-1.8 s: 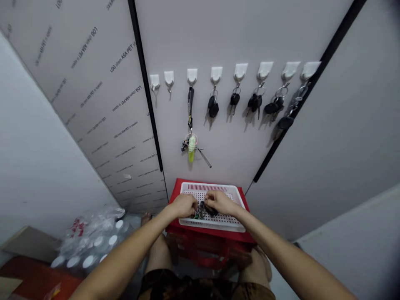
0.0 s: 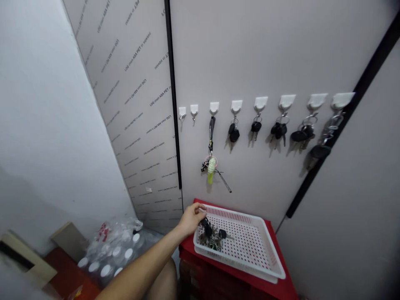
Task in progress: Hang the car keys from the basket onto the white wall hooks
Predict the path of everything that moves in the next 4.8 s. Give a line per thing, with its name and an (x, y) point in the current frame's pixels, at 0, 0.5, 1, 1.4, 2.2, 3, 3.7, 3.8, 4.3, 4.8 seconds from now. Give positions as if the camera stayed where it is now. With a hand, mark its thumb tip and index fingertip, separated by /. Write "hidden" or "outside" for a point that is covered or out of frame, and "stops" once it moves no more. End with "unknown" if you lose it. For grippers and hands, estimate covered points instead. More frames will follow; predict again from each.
small bunch of black-headed keys: (206, 226) (204, 206) (190, 181) (192, 133) (193, 130) stops
key bunch with olive fob: (212, 240) (212, 240) (212, 240) (212, 240) (212, 240) (215, 238) (202, 197) (199, 185) (177, 132) (179, 136)
left hand: (207, 215)/(206, 212) (205, 189)/(203, 185) (183, 167)/(183, 162) (188, 133)/(186, 129) (183, 147)/(184, 142) (209, 237)/(210, 239) (205, 186)/(207, 185) (199, 174)/(200, 174) (175, 115)/(178, 116) (174, 123)/(177, 122)

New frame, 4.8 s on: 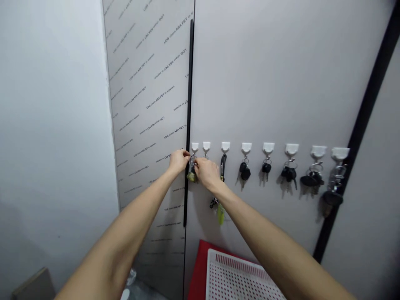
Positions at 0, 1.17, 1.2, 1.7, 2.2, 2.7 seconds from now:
small bunch of black-headed keys: (204, 165) (204, 165) (204, 165) (205, 165) (197, 163) (195, 158)
key bunch with olive fob: (193, 172) (202, 182) (202, 182) (194, 163) (194, 171) (187, 161)
lanyard keychain with neon green tag: (220, 209) (220, 209) (220, 209) (224, 207) (235, 191) (249, 264)
left hand: (188, 158)/(190, 157) (275, 212)/(240, 162) (273, 212)/(239, 164) (209, 172)/(200, 162) (203, 160)/(200, 163) (202, 150)/(197, 153)
right hand: (196, 166)/(193, 164) (269, 205)/(291, 164) (267, 205)/(287, 165) (221, 178)/(223, 179) (235, 151)/(233, 159) (239, 233)/(243, 242)

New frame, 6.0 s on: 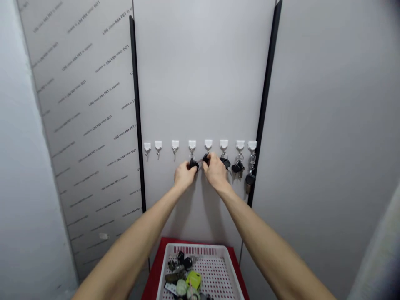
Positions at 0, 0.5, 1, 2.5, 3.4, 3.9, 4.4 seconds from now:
ring of black oval-headed keys: (193, 165) (194, 151) (189, 158) (205, 270) hidden hidden hidden
small set of black car keys: (206, 159) (210, 159) (214, 151) (211, 269) hidden hidden hidden
bunch of black car keys with long blade: (226, 163) (226, 163) hidden (210, 275) hidden hidden hidden
black keys on large ring: (238, 167) (238, 167) (238, 167) (238, 167) (252, 157) (249, 140) (257, 132)
black key on metal clip keychain: (250, 178) (250, 178) (250, 178) (250, 178) (256, 176) (264, 156) (268, 151)
left hand: (195, 167)/(193, 169) (194, 150)/(194, 153) (190, 155)/(188, 155) (205, 271)/(210, 273) (192, 170)/(196, 165) (201, 203)/(207, 198) (199, 251)/(205, 248)
right hand: (205, 163)/(206, 160) (208, 161)/(210, 155) (211, 153)/(207, 151) (213, 260)/(208, 266) (247, 158)/(248, 162) (250, 148)/(255, 153) (256, 140)/(257, 146)

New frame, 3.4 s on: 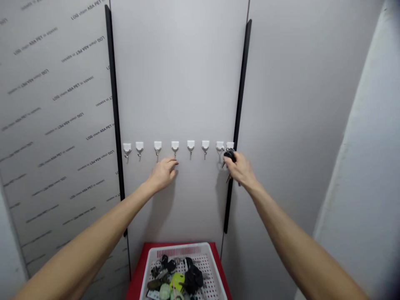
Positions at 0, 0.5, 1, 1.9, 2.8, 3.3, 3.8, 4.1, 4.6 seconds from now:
black keys on large ring: (229, 156) (226, 141) (232, 134) hidden hidden hidden hidden hidden hidden
black key on metal clip keychain: (233, 173) (238, 155) (241, 150) (198, 274) (198, 274) (194, 268) (192, 263) (208, 221) (230, 169)
left hand: (174, 170)/(179, 165) (184, 202)/(189, 197) (181, 250)/(187, 247) (179, 214)/(181, 235) (181, 202)/(185, 227) (184, 262)/(185, 270) (187, 261)/(190, 261) (210, 215)/(213, 215) (233, 176)/(228, 166)
right hand: (225, 157)/(226, 161) (227, 148)/(232, 152) (231, 140)/(233, 145) (200, 205)/(200, 226) (199, 202)/(198, 225) (196, 263)/(193, 261) (196, 258)/(194, 261) (209, 203)/(209, 199) (233, 155)/(235, 156)

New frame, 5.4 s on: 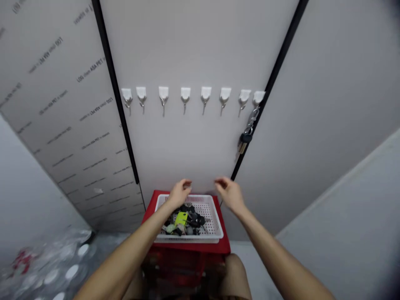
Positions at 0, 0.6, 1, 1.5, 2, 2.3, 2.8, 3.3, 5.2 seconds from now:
bunch of black car keys with long blade: hidden hidden hidden hidden hidden hidden hidden (194, 217) (220, 115)
black keys on large ring: hidden (184, 207) (186, 203) (194, 192) (219, 150) (240, 120) (238, 125) stops
left hand: (191, 189)/(194, 183) (177, 213)/(181, 207) (179, 211)/(181, 200) (182, 191)/(185, 189) (222, 150)/(224, 145) (237, 123)/(237, 114) (221, 144)/(222, 136) (189, 217)/(192, 212) unknown
right hand: (217, 184)/(214, 182) (188, 208)/(186, 202) (189, 197)/(187, 201) (197, 183)/(198, 186) (227, 138)/(227, 137) (248, 105)/(250, 102) (248, 117)/(246, 113) (203, 225)/(197, 219) (227, 106)/(223, 105)

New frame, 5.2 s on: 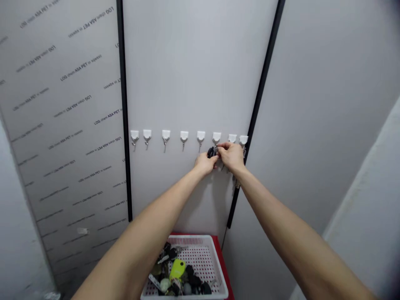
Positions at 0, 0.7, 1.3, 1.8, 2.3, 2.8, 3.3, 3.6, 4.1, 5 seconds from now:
small bunch of black-headed keys: hidden hidden hidden hidden (170, 253) (170, 253) (170, 254) (171, 255) (174, 240) (180, 154)
ring of black oval-headed keys: hidden hidden hidden (205, 217) (197, 152) (199, 159) (199, 159) (199, 159) (199, 159) hidden
right hand: (219, 148)/(216, 147) (210, 282)/(202, 275) (202, 262)/(199, 262) (214, 208)/(210, 203) (205, 147)/(200, 143) (198, 209)/(193, 204) (179, 254)/(172, 249) (180, 258)/(175, 258) (177, 233)/(177, 237) (187, 148)/(182, 146)

